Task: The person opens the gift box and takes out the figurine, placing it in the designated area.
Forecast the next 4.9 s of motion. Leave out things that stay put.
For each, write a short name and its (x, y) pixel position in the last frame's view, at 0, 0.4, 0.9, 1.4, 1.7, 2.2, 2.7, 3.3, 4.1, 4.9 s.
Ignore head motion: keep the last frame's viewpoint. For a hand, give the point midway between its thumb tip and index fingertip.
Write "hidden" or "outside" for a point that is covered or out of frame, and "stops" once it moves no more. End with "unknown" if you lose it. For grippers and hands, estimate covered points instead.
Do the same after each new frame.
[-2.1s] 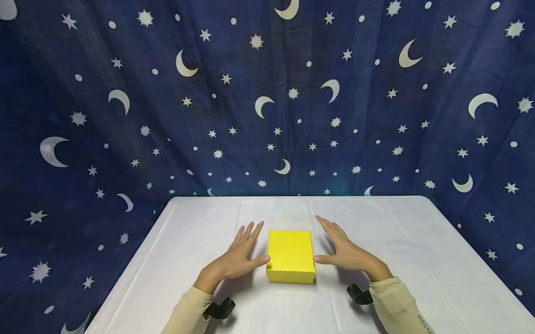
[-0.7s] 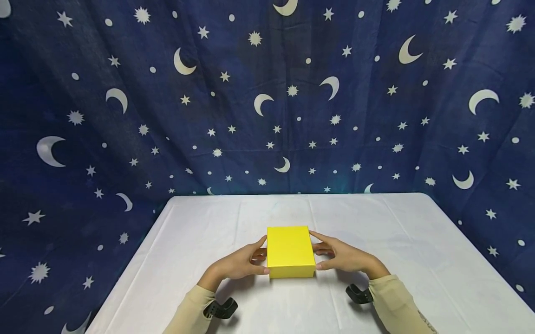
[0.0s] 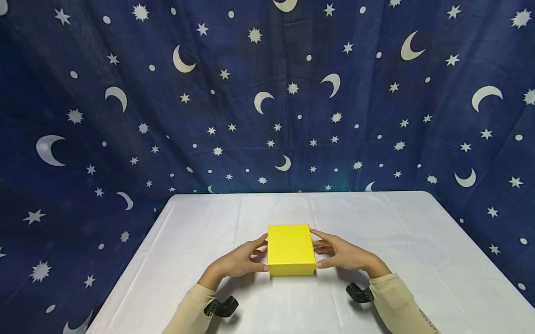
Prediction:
yellow square gift box lid: (291, 245) (291, 244) (291, 243) (289, 242) (289, 239) (289, 236) (290, 230) (292, 227) (287, 225) (288, 224)
left hand: (271, 250) (272, 249) (271, 249) (270, 247) (270, 245) (269, 241) (269, 236) (269, 231) (265, 225) (265, 227)

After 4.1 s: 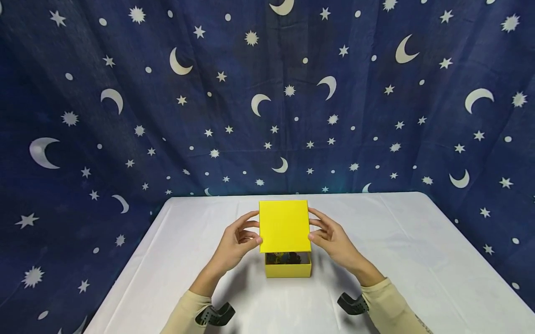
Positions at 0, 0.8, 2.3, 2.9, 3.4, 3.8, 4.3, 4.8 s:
yellow square gift box lid: (284, 226) (285, 226) (287, 225) (284, 227) (281, 227) (280, 228) (276, 229) (271, 229)
left hand: (262, 226) (263, 229) (265, 231) (261, 228) (259, 227) (258, 229) (254, 229) (250, 231)
right hand: (310, 222) (311, 226) (313, 220) (308, 225) (306, 227) (306, 227) (303, 228) (297, 228)

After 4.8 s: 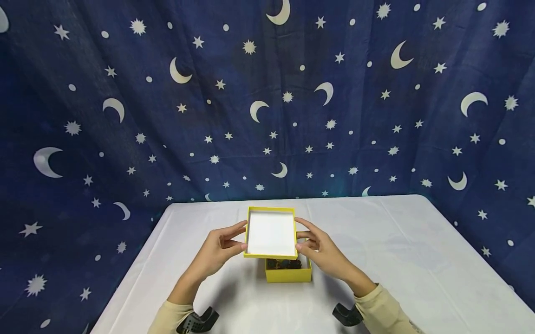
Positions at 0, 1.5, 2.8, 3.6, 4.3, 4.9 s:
yellow square gift box lid: (271, 233) (240, 246) (205, 264) (202, 273) stops
left hand: (250, 235) (217, 248) (183, 264) (179, 274) (183, 274) (183, 276)
right hand: (296, 232) (267, 243) (229, 261) (223, 274) (225, 276) (226, 277)

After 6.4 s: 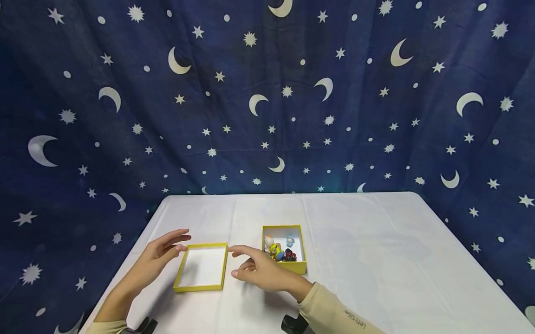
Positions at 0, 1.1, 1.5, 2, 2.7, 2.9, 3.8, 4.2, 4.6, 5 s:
left hand: (186, 240) (240, 222) (255, 216) (261, 228) (269, 247) stops
right hand: (229, 263) (281, 223) (287, 221) (286, 226) (281, 241) (279, 244) (278, 255) (280, 256) (281, 256) (278, 245)

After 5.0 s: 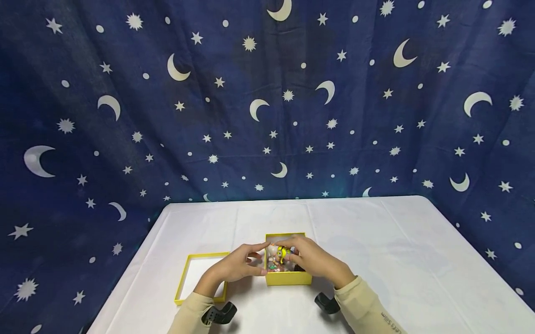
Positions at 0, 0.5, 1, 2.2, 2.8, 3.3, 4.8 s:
yellow and blue Minion figurine: (285, 253) (290, 246) (293, 242) (297, 228) (303, 220) (312, 217) (325, 225)
right hand: (282, 253) (288, 244) (291, 245) (298, 230) (303, 221) (311, 217) (326, 224)

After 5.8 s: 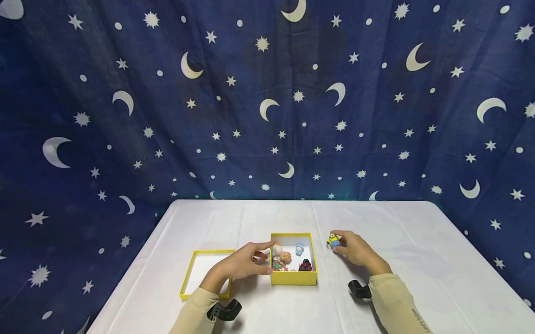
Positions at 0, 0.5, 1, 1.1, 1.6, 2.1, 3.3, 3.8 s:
right hand: (335, 243) (336, 242) (337, 243) (337, 244) (338, 241) (336, 226) (303, 250) (298, 260)

